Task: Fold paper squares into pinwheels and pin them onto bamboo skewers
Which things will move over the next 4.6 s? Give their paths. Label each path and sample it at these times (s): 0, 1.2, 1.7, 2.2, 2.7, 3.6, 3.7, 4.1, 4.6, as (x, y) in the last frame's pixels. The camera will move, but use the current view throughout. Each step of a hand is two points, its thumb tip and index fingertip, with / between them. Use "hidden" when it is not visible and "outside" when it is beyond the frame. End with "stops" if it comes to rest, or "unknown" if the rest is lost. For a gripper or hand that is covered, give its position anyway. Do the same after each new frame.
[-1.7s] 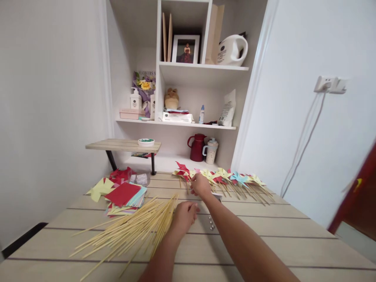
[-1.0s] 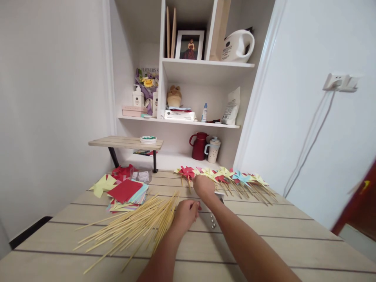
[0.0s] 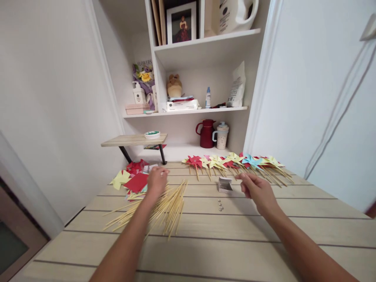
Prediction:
red paper square with diagonal cuts: (137, 183) (137, 183) (137, 183) (137, 183) (137, 183) (144, 180) stops
left hand: (165, 172)/(168, 173) (144, 183)/(144, 187) (132, 188)/(139, 187) (126, 188)/(138, 180) (132, 189)/(145, 181) (142, 184)/(147, 180) (141, 183)/(145, 179) (140, 180)/(140, 178) (137, 186)/(144, 184)
right hand: (240, 174)/(236, 178) (231, 180)/(231, 191) (231, 181)/(231, 191) (230, 181)/(233, 193) (230, 181)/(231, 192) stops

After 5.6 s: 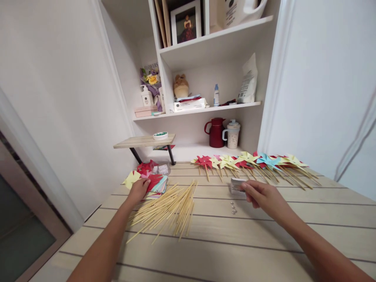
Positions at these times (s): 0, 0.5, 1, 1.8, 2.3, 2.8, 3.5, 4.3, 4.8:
red paper square with diagonal cuts: (153, 182) (155, 180) (155, 180) (150, 184) (150, 182) (153, 182) (147, 177) (230, 183) (243, 177)
left hand: (149, 179)/(151, 184) (157, 182)/(157, 188) (157, 185)/(158, 187) (146, 200)/(147, 186) (145, 190)/(146, 187) (145, 184)/(147, 188) (143, 178)/(146, 177) (228, 209)/(240, 208) (203, 172)/(199, 166)
right hand: (242, 185)/(242, 194) (242, 184)/(242, 194) (240, 187)/(243, 197) (237, 191)/(241, 202) (235, 193)/(243, 206) (236, 195)/(244, 207) (237, 195)/(244, 207) (237, 186)/(227, 179) (246, 179)/(242, 171)

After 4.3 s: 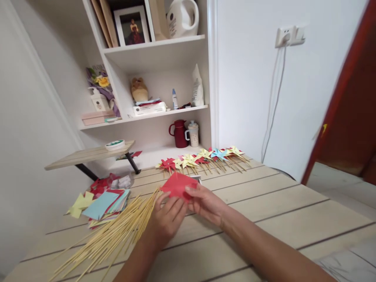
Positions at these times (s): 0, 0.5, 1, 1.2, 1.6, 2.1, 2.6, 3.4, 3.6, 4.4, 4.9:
red paper square with diagonal cuts: (179, 186) (191, 178) (185, 194) (184, 193) (186, 188) (184, 189) (184, 187) (182, 191) (180, 192) (172, 186) (174, 185)
left hand: (181, 212)/(191, 208) (158, 180)/(157, 173) (180, 192)/(183, 186) (178, 189)/(183, 187) (175, 188)/(182, 190) (173, 187)/(175, 200) (172, 187)/(175, 195) (175, 189)/(179, 183) (180, 191)/(184, 187) (167, 184)/(172, 177) (169, 184)/(176, 177)
right hand: (185, 188)/(181, 181) (194, 179)/(193, 172) (186, 191)/(185, 181) (187, 188)/(187, 176) (191, 180)/(190, 182) (191, 181)/(191, 183) (192, 182)/(193, 181) (189, 185)/(190, 183) (188, 185)/(189, 179) (187, 194)/(178, 187) (184, 196)/(182, 196)

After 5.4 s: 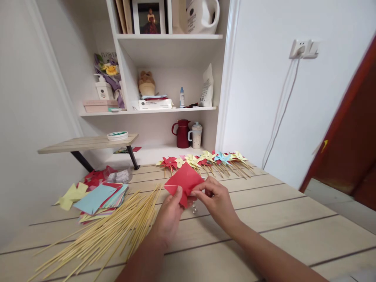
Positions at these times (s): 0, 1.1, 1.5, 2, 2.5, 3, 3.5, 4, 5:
red paper square with diagonal cuts: (184, 183) (185, 186) (191, 191) (191, 200) (201, 182) (193, 190) (192, 190) (191, 190) (194, 188)
left hand: (182, 185)/(193, 185) (190, 192)/(196, 193) (193, 195)/(193, 201) (187, 203)/(195, 199) (188, 191)/(174, 170) (191, 193)/(191, 195) (188, 191)/(189, 193) (185, 191)/(185, 202) (178, 184)/(187, 186)
right hand: (192, 190)/(193, 194) (192, 191)/(197, 198) (199, 185)/(201, 170) (197, 194)/(189, 184) (200, 183)/(198, 180) (195, 194)/(195, 193) (195, 190)/(195, 198) (194, 190)/(192, 197) (195, 188)/(192, 191)

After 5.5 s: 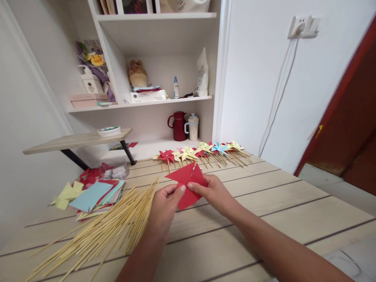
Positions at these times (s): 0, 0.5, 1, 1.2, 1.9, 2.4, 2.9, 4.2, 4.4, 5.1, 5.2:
red paper square with diagonal cuts: (187, 184) (179, 183) (172, 181) (174, 181) (174, 179) (176, 177) (178, 178) (191, 185) (192, 179) stops
left hand: (189, 186)/(189, 184) (179, 183)/(178, 183) (170, 179)/(172, 179) (173, 180)/(174, 181) (175, 180)/(176, 182) (178, 182)/(177, 182) (180, 182)/(178, 183) (184, 186)/(183, 178) (178, 180)/(153, 164) (188, 184)/(185, 183) (188, 183)/(185, 179)
right hand: (188, 184)/(187, 188) (193, 176)/(188, 176) (183, 195)/(177, 186) (183, 193)/(182, 195) (185, 191)/(184, 194) (186, 186)/(189, 190) (187, 186)/(190, 190) (190, 185)/(191, 189) (192, 179)/(190, 177) stops

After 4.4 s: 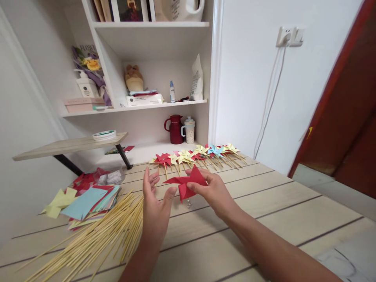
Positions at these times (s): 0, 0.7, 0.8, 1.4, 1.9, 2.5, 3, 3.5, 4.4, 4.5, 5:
red paper square with diagonal cuts: (188, 183) (187, 184) (188, 183) (182, 190) (182, 195) (191, 205) (194, 207) (165, 185) (172, 186) stops
left hand: (174, 184)/(149, 168) (184, 188)/(182, 187) (184, 187)/(181, 183) (180, 189)/(180, 192) (181, 191)/(180, 195) (191, 198)/(188, 210) (193, 199)/(191, 206) (162, 181)/(162, 180) (173, 186)/(172, 188) (174, 187)/(172, 189) (172, 184)/(172, 185)
right hand: (188, 183)/(186, 181) (187, 186)/(185, 182) (188, 184)/(186, 182) (184, 187)/(183, 187) (191, 175)/(188, 169) (184, 190)/(187, 197) (186, 187)/(188, 195) (181, 197)/(177, 180) (179, 192)/(181, 196) (180, 191)/(182, 197) (178, 195)/(178, 191)

